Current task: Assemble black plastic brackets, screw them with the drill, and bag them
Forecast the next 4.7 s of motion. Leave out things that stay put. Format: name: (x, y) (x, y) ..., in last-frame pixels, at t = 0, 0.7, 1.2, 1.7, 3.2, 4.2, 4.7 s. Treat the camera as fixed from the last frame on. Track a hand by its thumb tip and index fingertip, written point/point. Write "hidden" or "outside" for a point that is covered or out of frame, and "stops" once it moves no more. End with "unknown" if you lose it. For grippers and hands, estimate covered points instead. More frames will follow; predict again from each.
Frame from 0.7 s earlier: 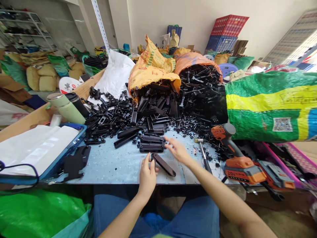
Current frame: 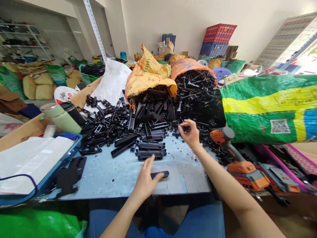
black plastic bracket: (158, 175) (164, 182) (163, 180) (165, 179) (163, 176) (170, 177) (172, 219)
left hand: (159, 171)/(156, 156) (175, 197)/(168, 174) (170, 188)/(166, 171) (175, 187)/(169, 173) (150, 165)/(151, 169) (174, 189)/(173, 172) (157, 213)/(171, 214)
right hand: (180, 128)/(184, 122) (178, 189)/(180, 184) (175, 185)/(177, 179) (177, 181)/(179, 177) (179, 172)/(178, 172) (181, 185)/(178, 173) (183, 198)/(166, 195)

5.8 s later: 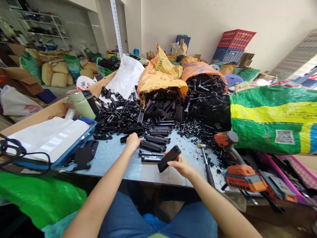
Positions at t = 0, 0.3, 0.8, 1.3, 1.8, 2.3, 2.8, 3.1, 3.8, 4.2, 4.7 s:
black plastic bracket: (169, 159) (172, 175) (169, 168) (168, 170) (171, 167) (167, 170) (171, 164) (169, 166) (166, 161) (166, 170) (160, 169)
narrow black plastic bracket arm: (130, 138) (130, 138) (130, 137) (133, 140) (155, 170) (151, 163) (161, 164) (159, 162) (162, 159) hidden hidden
left hand: (142, 138)/(137, 138) (137, 141)/(137, 138) (139, 141)/(135, 138) (139, 140)/(137, 139) (149, 166)/(149, 165) (151, 162)/(153, 157) (163, 166)/(165, 157) (161, 165)/(166, 158) (160, 163)/(162, 153) (160, 172)/(160, 160) (162, 170)/(169, 167)
right hand: (169, 163)/(166, 153) (180, 172)/(180, 164) (168, 175)/(169, 162) (163, 167)/(164, 154) (158, 173)/(160, 166) (165, 177)/(163, 165) (170, 168)/(166, 156) (171, 172)/(166, 159) (165, 168)/(165, 153) (190, 125)/(192, 122) (191, 118)/(192, 118)

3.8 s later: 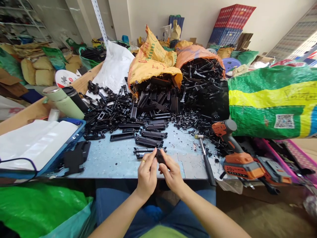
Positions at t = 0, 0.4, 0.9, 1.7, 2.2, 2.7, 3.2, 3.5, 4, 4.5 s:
black plastic bracket: (160, 159) (162, 167) (156, 165) (165, 173) (165, 171) (169, 173) (166, 169) (166, 169) (163, 169) (162, 170)
left hand: (155, 161)/(156, 150) (156, 169)/(156, 156) (158, 167)/(166, 162) (167, 164)/(168, 161) (170, 176)/(166, 165) (179, 180)/(174, 163) (181, 131)/(183, 132) (171, 137)/(170, 140) (154, 161)/(151, 166) (152, 160)/(148, 162)
right hand: (160, 166)/(159, 151) (186, 117)/(188, 113) (186, 109)/(187, 109) (180, 182)/(180, 174) (177, 175)/(179, 170) (180, 177)/(183, 172) (191, 146)/(191, 143) (188, 135)/(187, 135) (179, 168)/(177, 166) (177, 173)/(175, 170)

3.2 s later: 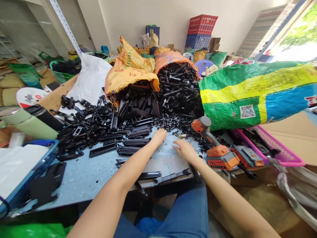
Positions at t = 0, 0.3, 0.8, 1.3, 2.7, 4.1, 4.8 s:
orange and grey cordless drill: (214, 141) (214, 141) (214, 141) (214, 141) (214, 141) hidden (162, 123)
black plastic bracket: (151, 176) (151, 176) (146, 178) (145, 179) (154, 181) (133, 175) hidden
left hand: (164, 135)/(166, 135) (152, 143)/(152, 146) (135, 171)/(133, 177) (133, 171)/(130, 173) (149, 187)/(149, 174) (152, 154)/(143, 143) (155, 148)/(148, 137)
right hand: (174, 147)/(174, 144) (171, 137)/(170, 137) (161, 173)/(160, 172) (160, 179)/(158, 176) (162, 188)/(166, 172) unknown

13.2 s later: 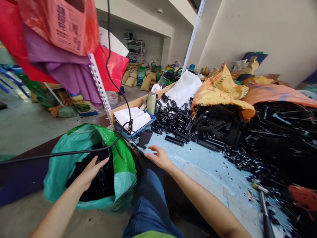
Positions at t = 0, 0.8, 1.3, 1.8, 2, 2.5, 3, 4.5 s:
black plastic bracket: hidden (200, 163) (208, 180) (219, 185) (218, 185) (222, 180) (216, 175) (202, 176)
narrow black plastic bracket arm: hidden hidden (195, 167) (205, 172) (205, 173) (213, 174) (211, 170) hidden
left hand: (108, 156)/(101, 155) (169, 131)/(168, 132) (192, 168)/(190, 162) (205, 173)/(206, 171) (207, 174)/(207, 167) (214, 176)/(216, 171) (209, 171)/(212, 166) (209, 184)/(212, 180)
right hand: (146, 154)/(147, 148) (202, 164)/(200, 160) (206, 186)/(205, 176) (221, 175)/(216, 170) (219, 173)/(214, 167) (221, 180)/(216, 168) (214, 178)/(213, 165) unknown

